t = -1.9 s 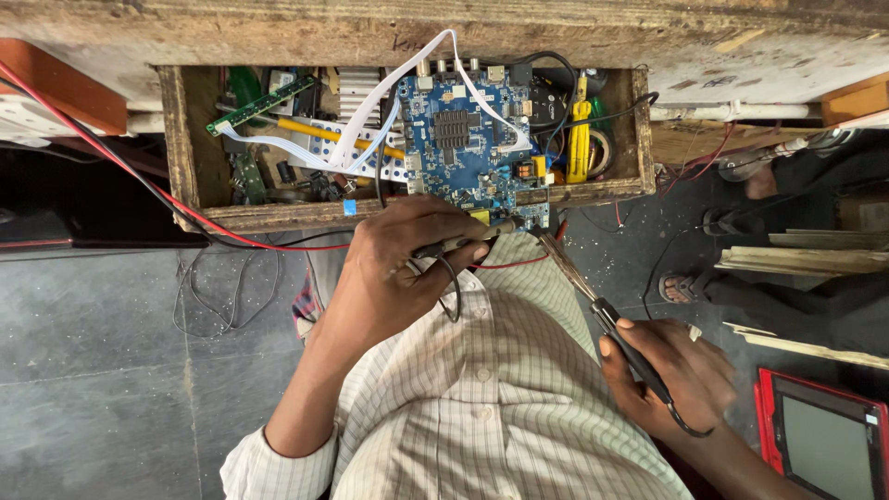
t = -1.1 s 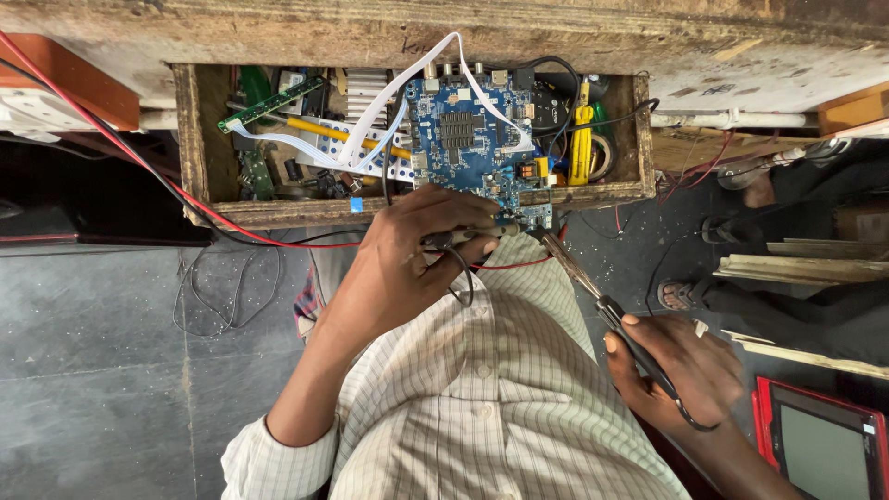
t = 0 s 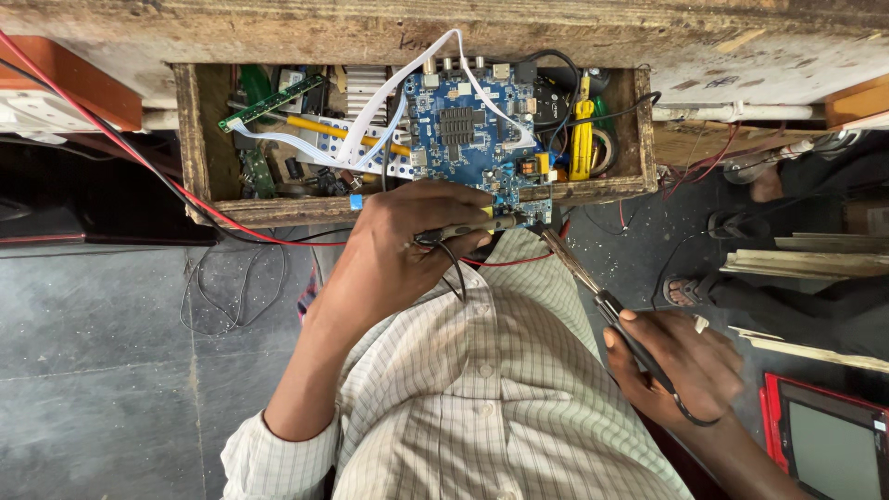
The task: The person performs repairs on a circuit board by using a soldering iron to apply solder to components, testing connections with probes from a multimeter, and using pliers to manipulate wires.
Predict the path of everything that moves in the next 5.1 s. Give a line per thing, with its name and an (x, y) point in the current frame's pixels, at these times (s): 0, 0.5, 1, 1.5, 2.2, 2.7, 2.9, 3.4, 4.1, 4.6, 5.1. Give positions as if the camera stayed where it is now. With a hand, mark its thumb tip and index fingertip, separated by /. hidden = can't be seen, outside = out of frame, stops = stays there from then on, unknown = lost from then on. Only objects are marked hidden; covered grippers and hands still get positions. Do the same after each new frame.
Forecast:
soldering iron: (608, 304) (601, 308) (613, 299) (629, 286) (622, 287) (614, 295) (621, 290) (622, 288) (590, 309) (588, 311) (584, 313)
right hand: (612, 328)/(631, 310) (605, 333)/(611, 323) (625, 318)/(633, 297) (632, 310)/(650, 281) (620, 310)/(646, 292) (623, 329)/(635, 296) (629, 324)/(660, 295) (632, 320)/(646, 300) (600, 335)/(591, 324) (599, 332)/(586, 323) (594, 328)/(580, 325)

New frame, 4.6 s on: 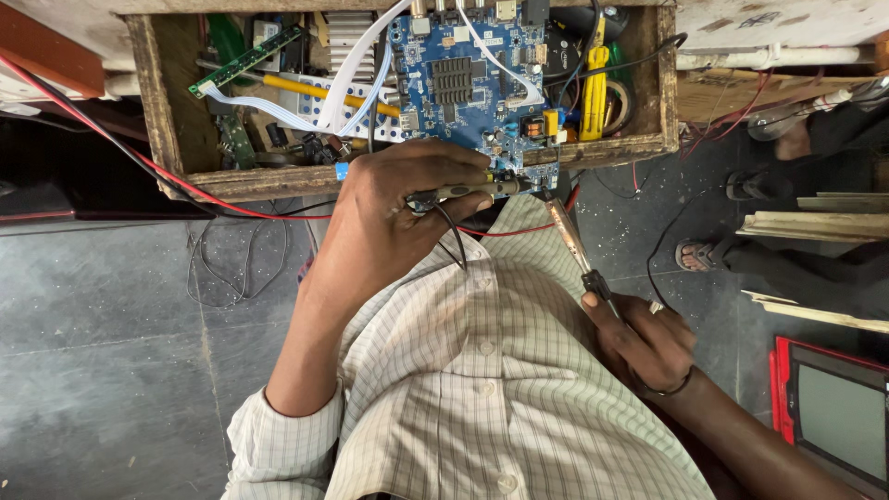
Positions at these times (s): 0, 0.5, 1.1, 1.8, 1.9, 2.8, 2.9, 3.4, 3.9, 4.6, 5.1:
soldering iron: (594, 282) (590, 284) (597, 277) (609, 272) (608, 271) (615, 264) (614, 264) (618, 265) (624, 257) stops
black multimeter probe: (461, 190) (461, 190) (470, 199) (490, 184) (488, 183) (475, 179) (476, 180) (482, 181) (494, 183) (504, 184) (504, 181)
left hand: (481, 201)/(482, 174) (481, 203)/(481, 174) (477, 213)/(479, 186) (459, 204)/(480, 173) (459, 201)/(476, 174) (436, 208)/(466, 168) (436, 207)/(466, 168) (459, 196)/(458, 173) (478, 204)/(478, 180) (472, 208)/(490, 179) (468, 204)/(487, 179)
right hand: (606, 304)/(592, 295) (601, 299)/(585, 296) (615, 308)/(596, 287) (624, 300)/(609, 282) (624, 300)/(608, 281) (639, 300)/(616, 278) (638, 300)/(616, 278) (638, 300)/(621, 275) (643, 292)/(628, 265) (649, 290)/(633, 261) (640, 291)/(655, 259)

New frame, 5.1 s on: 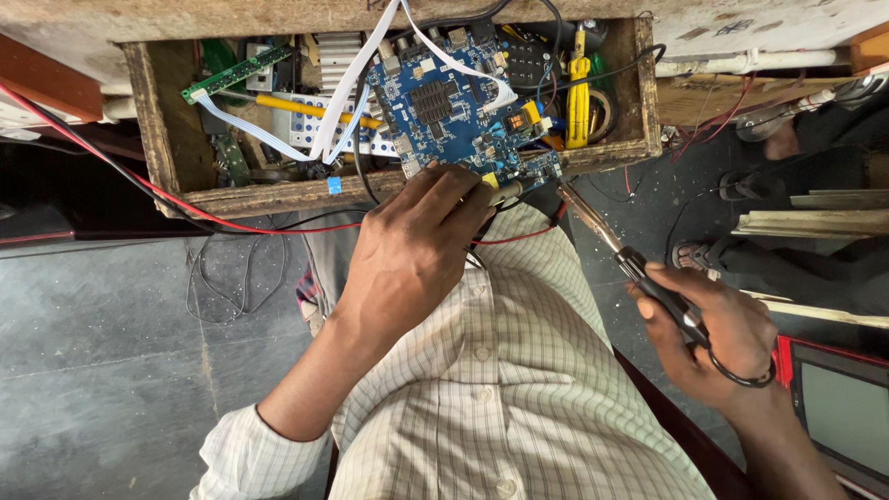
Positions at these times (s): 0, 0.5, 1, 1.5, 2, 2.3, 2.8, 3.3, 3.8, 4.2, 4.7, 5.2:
soldering iron: (629, 261) (626, 263) (628, 259) (625, 257) (633, 251) (633, 248) (621, 251) (609, 255) (609, 256) (611, 255) (625, 252) (615, 258)
black multimeter probe: (500, 193) (499, 192) (499, 195) (505, 202) (520, 196) (517, 194) (517, 192) (517, 191) (520, 198) stops
left hand: (465, 217)/(482, 192) (469, 220)/(484, 187) (469, 220)/(480, 199) (492, 214)/(483, 203) (502, 219)/(504, 199) (496, 216)/(503, 197) (498, 207)/(499, 192) (500, 206)/(498, 194) (506, 218)/(499, 205) (507, 219)/(499, 210) (498, 228)/(502, 205) (501, 218)/(500, 203)
right hand: (642, 297)/(655, 265) (636, 299)/(654, 272) (639, 294)/(654, 270) (635, 293)/(653, 268) (644, 291)/(655, 257) (643, 288)/(656, 253) (624, 293)/(641, 256) (605, 296)/(628, 262) (605, 297)/(628, 263) (608, 295)/(631, 262) (623, 288)/(648, 260) (619, 294)/(637, 267)

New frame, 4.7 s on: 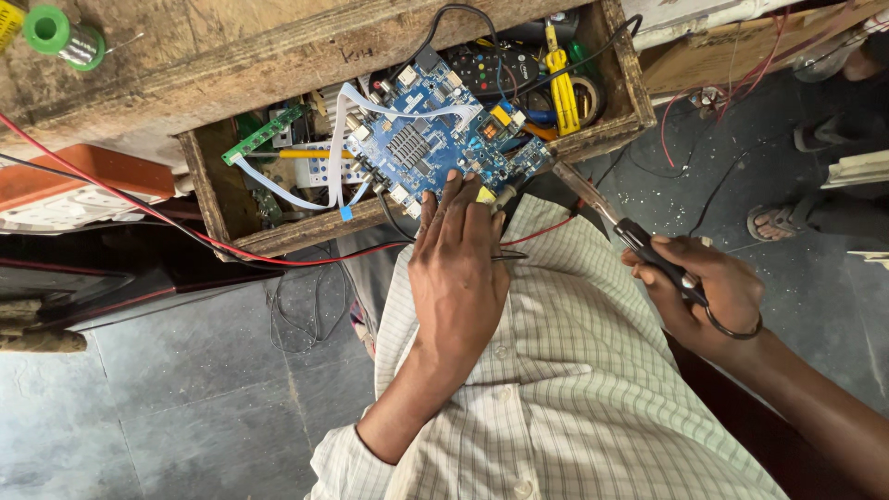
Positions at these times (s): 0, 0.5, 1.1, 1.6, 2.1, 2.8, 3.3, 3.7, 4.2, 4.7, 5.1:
right hand: (636, 269)/(653, 237) (632, 276)/(641, 246) (632, 270)/(644, 238) (632, 269)/(644, 241) (630, 267)/(646, 242) (631, 263)/(639, 229) (630, 262)/(637, 234) (622, 262)/(620, 242) (623, 265)/(642, 240) (635, 265)/(646, 233) (623, 271)/(640, 239)

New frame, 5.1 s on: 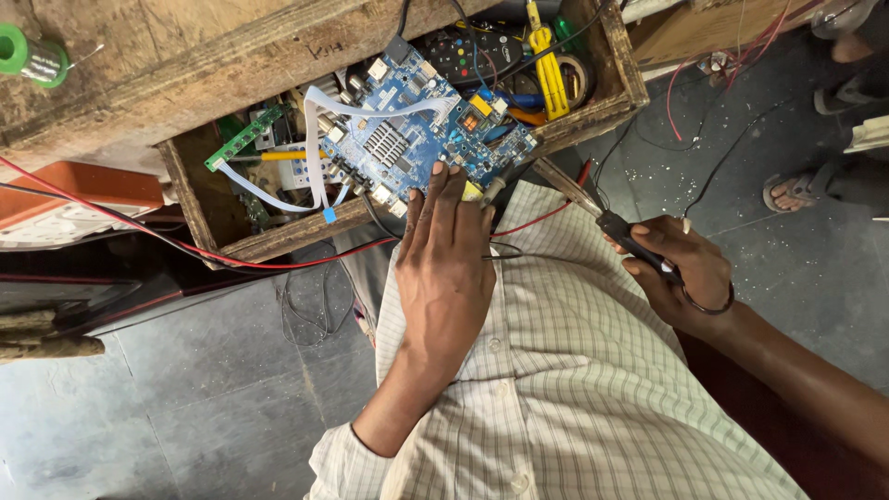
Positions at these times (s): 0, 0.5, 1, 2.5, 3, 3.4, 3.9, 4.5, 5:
blue circuit board: (417, 140) (416, 139) (417, 146) (449, 91) (431, 119) stops
soldering iron: (614, 225) (612, 224) (737, 180) (552, 183) outside outside outside (612, 188) (347, 299)
black multimeter probe: (490, 193) (486, 194) (453, 209) (362, 31) (336, 60) (272, 156) (288, 222) hidden hidden
left hand: (481, 213)/(475, 206) (475, 210)/(468, 208) (449, 219)/(439, 211) (363, 53)/(349, 44) (336, 73)/(318, 40) (272, 145)/(236, 131) (301, 237)/(272, 217) (474, 384)/(499, 308) (413, 301)/(434, 297)
right hand: (623, 261)/(640, 228) (626, 262)/(639, 226) (757, 227)/(779, 176) (506, 247)/(534, 233) outside outside outside (633, 247)/(648, 189) (462, 330)/(445, 260)

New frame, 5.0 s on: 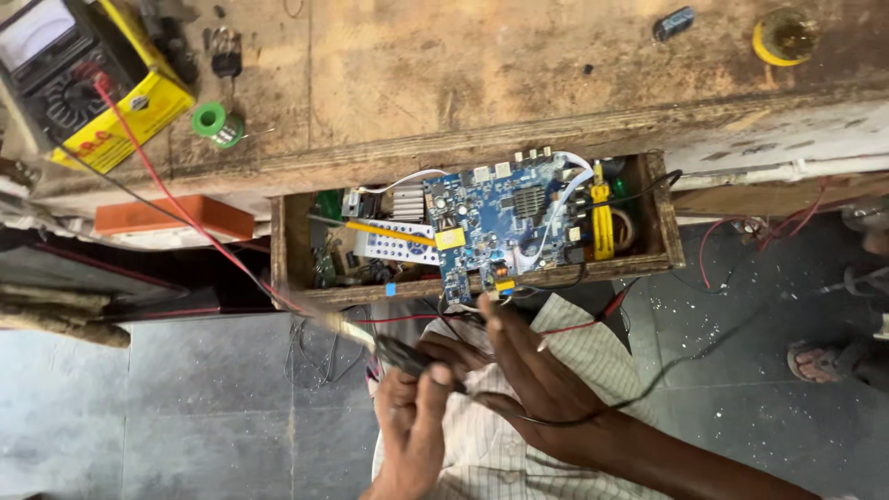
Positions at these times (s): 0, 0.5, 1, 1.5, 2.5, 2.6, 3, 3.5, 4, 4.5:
blue circuit board: (503, 225) (495, 229) (456, 145) (465, 136) (469, 141) stops
soldering iron: (392, 350) (402, 257) (319, 202) (324, 160) (336, 152) (343, 150) (341, 149) (343, 155) (339, 154) (347, 159)
wooden drawer: (475, 232) (475, 232) (475, 232) (489, 243) (477, 274) stops
yellow screwdriver: (601, 222) (601, 222) (601, 222) (601, 222) (611, 298) (606, 298) (586, 300) stops
green-handled wire cutters: hidden hidden hidden hidden (589, 186) (589, 186) (589, 186) (634, 211) (680, 237) (675, 300)
black glue gun: hidden hidden hidden (556, 196) (556, 196) (556, 196) (522, 217) (536, 207) (545, 223) (545, 223)
left hand: (448, 367)/(464, 368) (433, 278)/(432, 249) (376, 224)/(359, 169) (370, 190)/(378, 156) (377, 186)/(393, 162) (383, 186)/(391, 158) (386, 184)/(378, 142) (385, 187)/(374, 146) (381, 191)/(370, 143) (390, 195)/(377, 146)
right hand: (484, 404)/(487, 341) (583, 281)/(585, 247) (572, 191)/(558, 151) (575, 257)/(577, 241) (616, 259)/(607, 230) (590, 272)/(557, 251) (610, 236)/(538, 231) (605, 242)/(559, 212) (695, 261)/(688, 241) (692, 338)/(700, 325)

